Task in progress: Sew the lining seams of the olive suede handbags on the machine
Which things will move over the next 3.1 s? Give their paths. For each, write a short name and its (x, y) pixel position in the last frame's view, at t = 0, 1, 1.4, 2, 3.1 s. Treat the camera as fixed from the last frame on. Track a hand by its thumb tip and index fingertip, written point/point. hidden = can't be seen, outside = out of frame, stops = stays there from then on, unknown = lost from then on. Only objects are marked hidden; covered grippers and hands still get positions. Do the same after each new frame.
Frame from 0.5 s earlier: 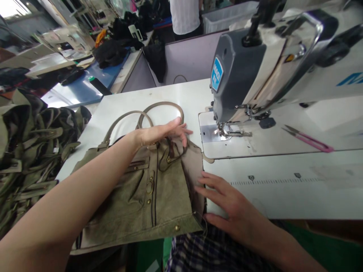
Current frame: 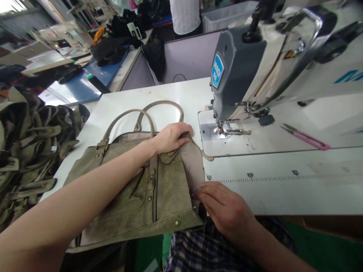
olive suede handbag: (136, 193) (136, 190) (137, 191) (164, 177) (165, 173)
left hand: (188, 139)/(192, 136) (193, 137)/(190, 131) (194, 138)/(189, 136) (212, 127)/(210, 123) (214, 126)/(212, 123)
right hand: (203, 199)/(193, 198) (203, 212)/(190, 198) (206, 206)/(195, 206) (235, 186)/(221, 184) (232, 181)/(221, 184)

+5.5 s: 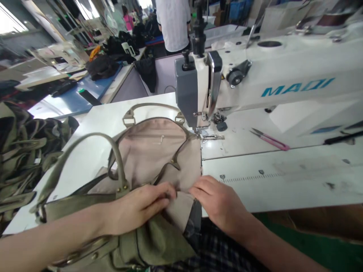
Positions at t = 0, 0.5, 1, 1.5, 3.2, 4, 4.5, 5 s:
olive suede handbag: (136, 193) (133, 192) (132, 192) (133, 195) (150, 135) (149, 166) (145, 178) (148, 177)
right hand: (195, 192)/(187, 194) (201, 202)/(190, 197) (205, 215)/(189, 198) (203, 211)/(192, 204) (203, 153)/(190, 151) (210, 168)/(194, 162) (204, 173)/(197, 177) (206, 173)/(197, 176)

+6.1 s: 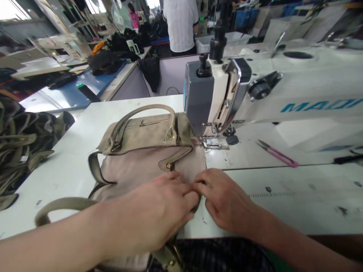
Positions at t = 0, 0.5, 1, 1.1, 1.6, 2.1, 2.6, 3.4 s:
olive suede handbag: (147, 174) (147, 182) (147, 164) (149, 171) (152, 176) (150, 178) (150, 161) (152, 141)
left hand: (194, 216)/(190, 214) (184, 170)/(196, 164) unknown
right hand: (209, 198)/(195, 197) (208, 202)/(204, 210) (208, 195)/(202, 199) (211, 197)/(203, 203) (219, 203)/(206, 201) (218, 208)/(204, 207) (217, 197)/(203, 194) (214, 171)/(200, 165)

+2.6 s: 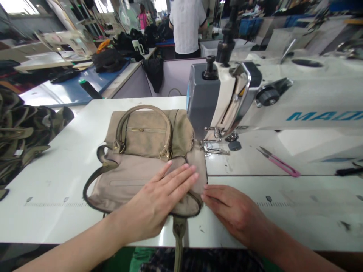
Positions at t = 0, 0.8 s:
olive suede handbag: (149, 162) (151, 142)
left hand: (169, 201)/(200, 183) (185, 172)/(200, 168)
right hand: (216, 205)/(202, 200) (213, 177)/(199, 169)

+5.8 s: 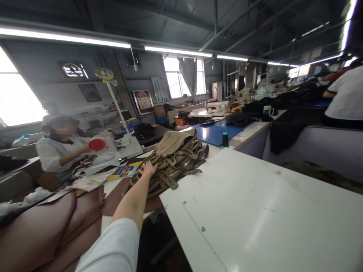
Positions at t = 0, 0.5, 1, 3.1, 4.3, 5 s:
olive suede handbag: (173, 144) (170, 146) (183, 242) outside outside outside
left hand: (163, 159)/(160, 155) (150, 158)/(148, 159) (209, 118)/(219, 111) (285, 236)/(258, 224) outside/(334, 269) outside

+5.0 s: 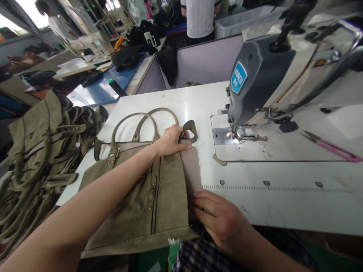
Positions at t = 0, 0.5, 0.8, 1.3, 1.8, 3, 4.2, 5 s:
olive suede handbag: (136, 198) (140, 199) (140, 200) (144, 204) (180, 162) (185, 170) (181, 177) (188, 182)
left hand: (190, 147)/(188, 138) (191, 148)/(184, 140) (191, 148)/(183, 141) (194, 145)/(189, 144) (222, 125)/(219, 120) (226, 131)/(226, 127) (233, 218)/(251, 227) (221, 191)/(242, 172)
right hand: (199, 213)/(186, 210) (197, 214)/(182, 209) (203, 228)/(186, 212) (213, 222)/(197, 215) (241, 181)/(227, 181) (251, 188)/(238, 194) (256, 198)/(236, 192) (261, 203)/(237, 193)

